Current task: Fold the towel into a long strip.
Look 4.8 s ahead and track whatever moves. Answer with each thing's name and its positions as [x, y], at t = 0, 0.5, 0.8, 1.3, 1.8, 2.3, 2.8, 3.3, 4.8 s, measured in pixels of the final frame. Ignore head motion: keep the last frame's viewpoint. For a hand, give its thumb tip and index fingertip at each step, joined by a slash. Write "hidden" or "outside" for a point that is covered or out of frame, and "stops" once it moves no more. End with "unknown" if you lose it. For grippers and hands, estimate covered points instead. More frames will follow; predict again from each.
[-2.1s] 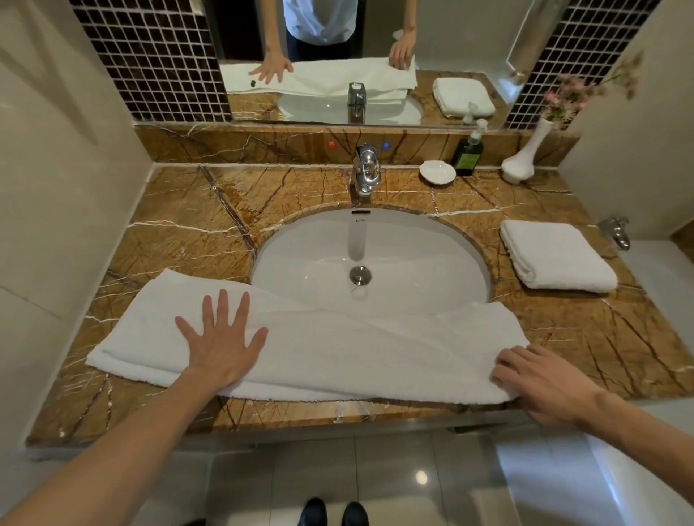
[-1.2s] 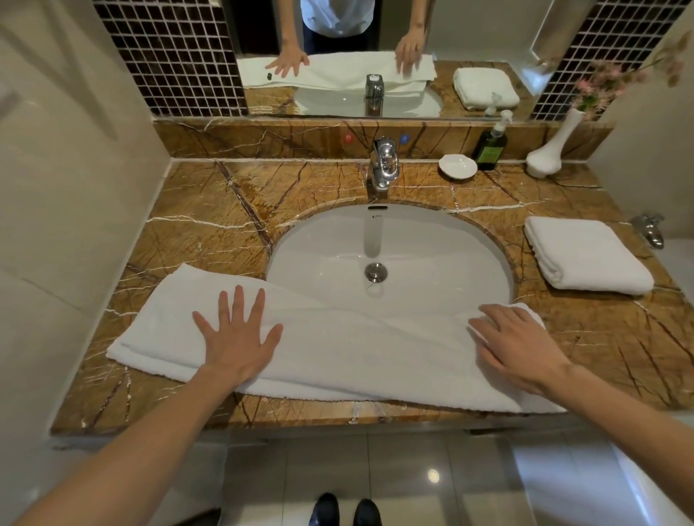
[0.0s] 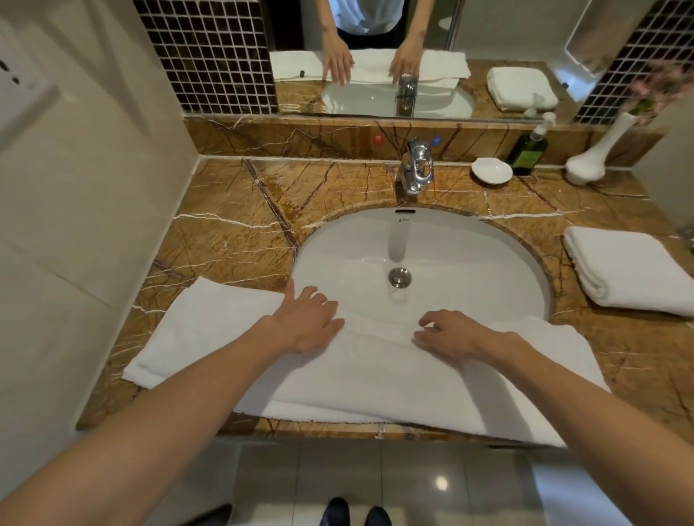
large white towel: [363, 369] [364, 369] [365, 370] [360, 368] [364, 365] [363, 369] [384, 376] [335, 390] [318, 377]
left hand: [341, 315]/[332, 308] [359, 318]/[338, 319] [356, 311]/[332, 316] [362, 314]/[337, 312] [336, 301]/[321, 281] [300, 306]/[273, 280] [225, 322]/[200, 301] [164, 351]/[152, 328] [140, 362]/[142, 367]
right hand: [415, 334]/[420, 327] [424, 336]/[439, 331] [428, 329]/[438, 329] [439, 323]/[473, 343] [458, 320]/[482, 335] [462, 326]/[494, 344] [331, 338]/[342, 330] [228, 306]/[230, 282] [208, 308]/[213, 310]

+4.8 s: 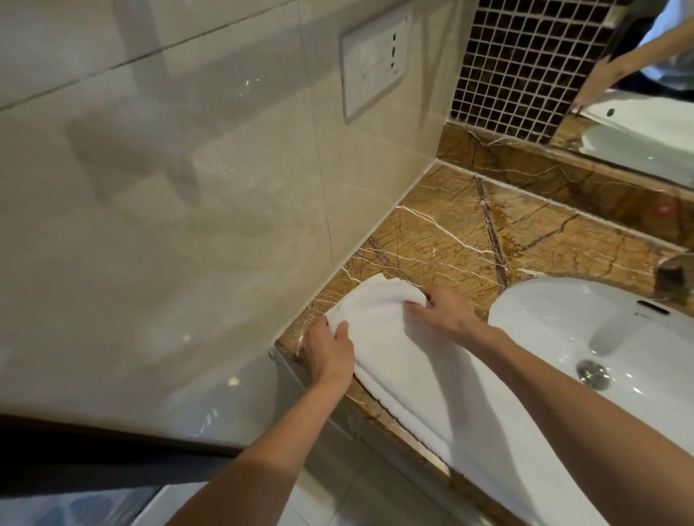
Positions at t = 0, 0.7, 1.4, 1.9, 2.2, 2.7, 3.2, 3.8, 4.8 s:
large white towel: [493, 439] [488, 434] [518, 444] [515, 437] [509, 441] [501, 433] [506, 426] [530, 440] [542, 474]
left hand: [340, 320]/[337, 324] [315, 315]/[312, 316] [442, 352]/[418, 311] [449, 355]/[421, 311] [447, 354]/[420, 312] [447, 355]/[421, 311] [446, 356]/[420, 312] [449, 361]/[429, 316] [452, 365]/[436, 320]
right hand: [408, 304]/[410, 308] [414, 304]/[402, 296] [509, 330]/[518, 314] [548, 416]/[543, 407] [542, 434]/[539, 432] [559, 448]/[556, 449] [585, 449]/[621, 478] [667, 477]/outside outside

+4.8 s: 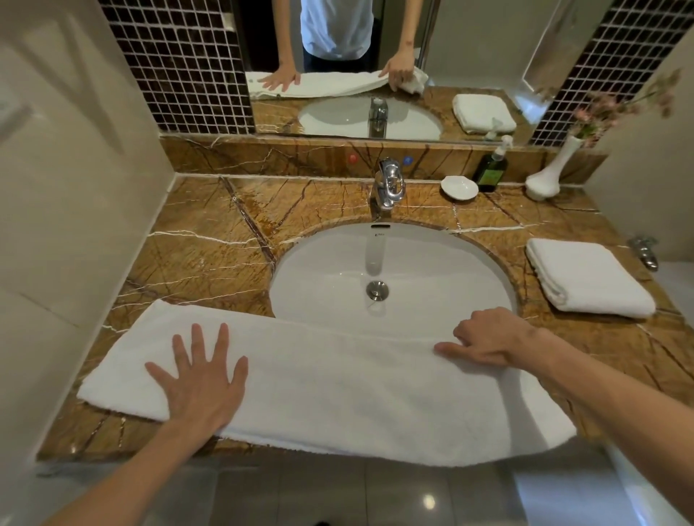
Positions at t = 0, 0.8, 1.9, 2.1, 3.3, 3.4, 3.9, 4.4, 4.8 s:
large white towel: [336, 390] [340, 390] [329, 389] [325, 389] [340, 388] [343, 387] [366, 391] [366, 380] [364, 371]
left hand: [242, 355]/[219, 323] [249, 353]/[226, 321] [415, 408]/[412, 360] [416, 407]/[411, 357] [456, 385]/[446, 343] [480, 372]/[471, 339] [485, 377]/[468, 361] [499, 367]/[479, 344] [503, 373]/[480, 350]
right hand: [436, 345]/[474, 347] [458, 345]/[491, 355] [484, 340]/[516, 364] [487, 339]/[501, 341] [501, 354]/[494, 341] [502, 353]/[497, 338] [496, 381]/[500, 349] [496, 366]/[492, 329] [501, 370]/[499, 331]

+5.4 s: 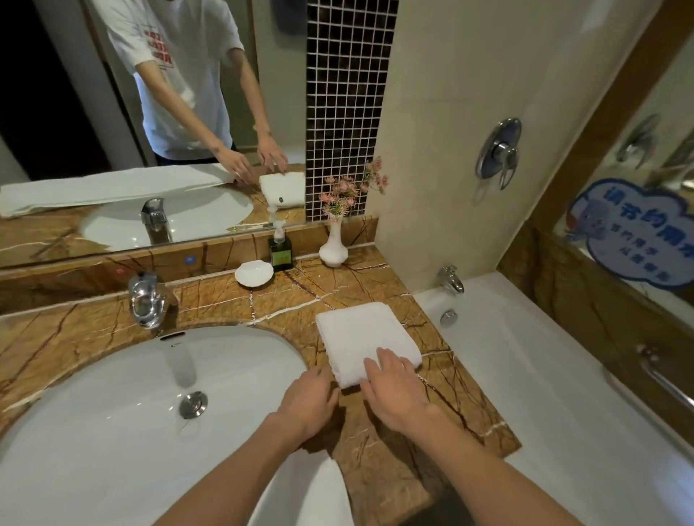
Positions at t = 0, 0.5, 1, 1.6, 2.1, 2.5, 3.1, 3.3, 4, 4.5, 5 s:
small white towel: [367, 341] [367, 339] [347, 323] [271, 375] [134, 475] outside outside outside outside outside outside
left hand: [340, 382]/[337, 372] [358, 332]/[355, 344] [374, 287]/[364, 289] [222, 311]/[233, 321] outside/[27, 449] outside outside outside outside outside outside
right hand: [363, 375]/[367, 358] [360, 356]/[366, 352] [370, 305]/[367, 300] [234, 330]/[212, 310] [23, 434]/[35, 457] outside outside outside outside outside outside

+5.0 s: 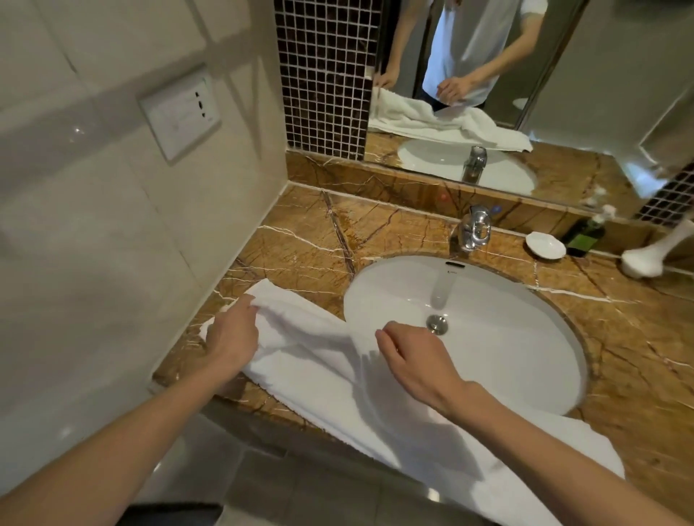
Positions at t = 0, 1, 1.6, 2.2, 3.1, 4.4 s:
small white towel: [363, 374] [325, 379] [315, 373] [315, 380] [356, 402] [394, 418]
left hand: [249, 305]/[255, 301] [242, 299]/[250, 297] [231, 310]/[230, 302] [217, 324]/[194, 316] [304, 346]/[283, 314] [361, 440]/[359, 438]
right hand: [380, 331]/[395, 354] [288, 291]/[287, 314] [303, 301]/[283, 283] [294, 302]/[289, 300] [327, 345]/[334, 331] [423, 398]/[442, 397]

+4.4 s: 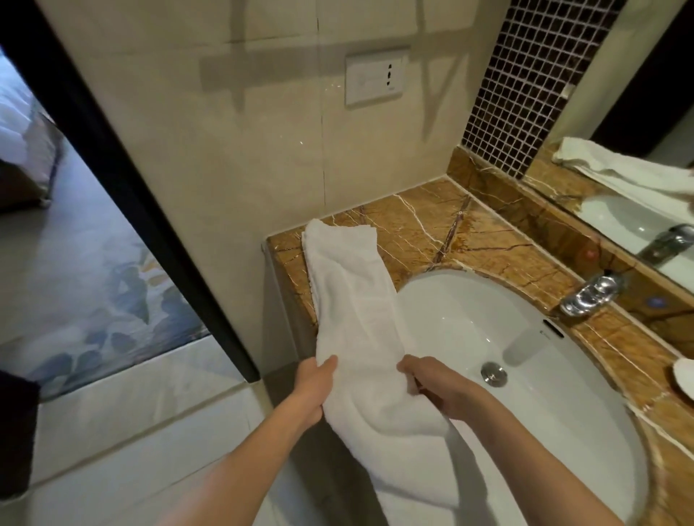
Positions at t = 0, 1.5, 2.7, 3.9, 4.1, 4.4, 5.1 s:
small white towel: [367, 363] [374, 384] [419, 440] [413, 427] [417, 430] [411, 430] [378, 393]
left hand: [335, 355]/[337, 359] [379, 451]/[376, 433] outside [389, 424]/[370, 425] [394, 409]/[355, 373] [412, 402]/[396, 363] [365, 341]/[348, 308]
right hand: [398, 369]/[413, 380] [440, 479]/[437, 469] outside [451, 416]/[459, 424] [452, 401]/[453, 385] [419, 400]/[415, 369] [370, 366]/[374, 331]

